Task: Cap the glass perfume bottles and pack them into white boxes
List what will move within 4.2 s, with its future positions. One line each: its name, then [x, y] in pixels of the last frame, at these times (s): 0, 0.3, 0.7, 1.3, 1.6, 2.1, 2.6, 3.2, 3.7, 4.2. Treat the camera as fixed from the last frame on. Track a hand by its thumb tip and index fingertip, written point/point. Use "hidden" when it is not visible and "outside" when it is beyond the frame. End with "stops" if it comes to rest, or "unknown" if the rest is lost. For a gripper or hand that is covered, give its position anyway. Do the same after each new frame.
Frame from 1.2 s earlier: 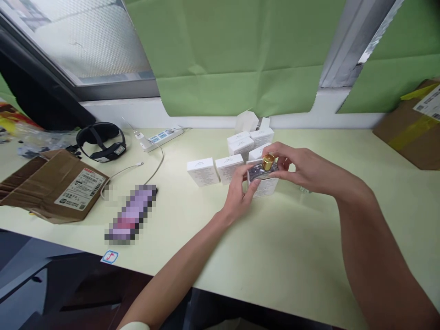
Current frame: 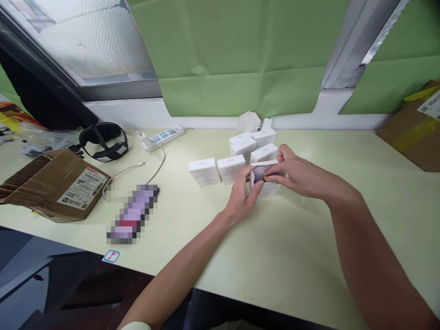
left hand: [263, 184]/[258, 167] [263, 184]/[258, 168] [259, 182]/[256, 166] [256, 177]/[258, 166] [256, 177]/[256, 166] [255, 178]/[261, 181] [256, 179]/[264, 168] [256, 180]/[259, 174] [257, 178]/[252, 172] [255, 177]/[262, 171]
right hand: [269, 178]/[269, 186] [267, 174]/[268, 183] [283, 164]/[277, 162] [285, 172]/[278, 171] [285, 176]/[280, 177] [287, 180]/[273, 172] [281, 184]/[272, 180] [280, 176]/[275, 177] [279, 181]/[274, 175] [276, 179]/[266, 177]

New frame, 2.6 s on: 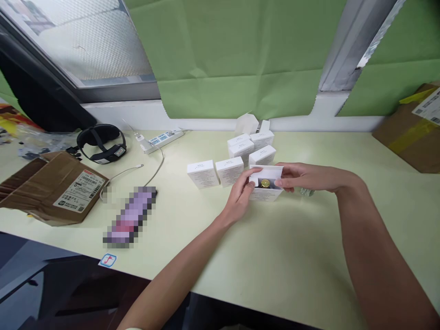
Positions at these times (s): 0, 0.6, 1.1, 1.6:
left hand: [253, 183]/[261, 172] [253, 183]/[256, 177] [254, 181]/[249, 176] [252, 180]/[259, 174]

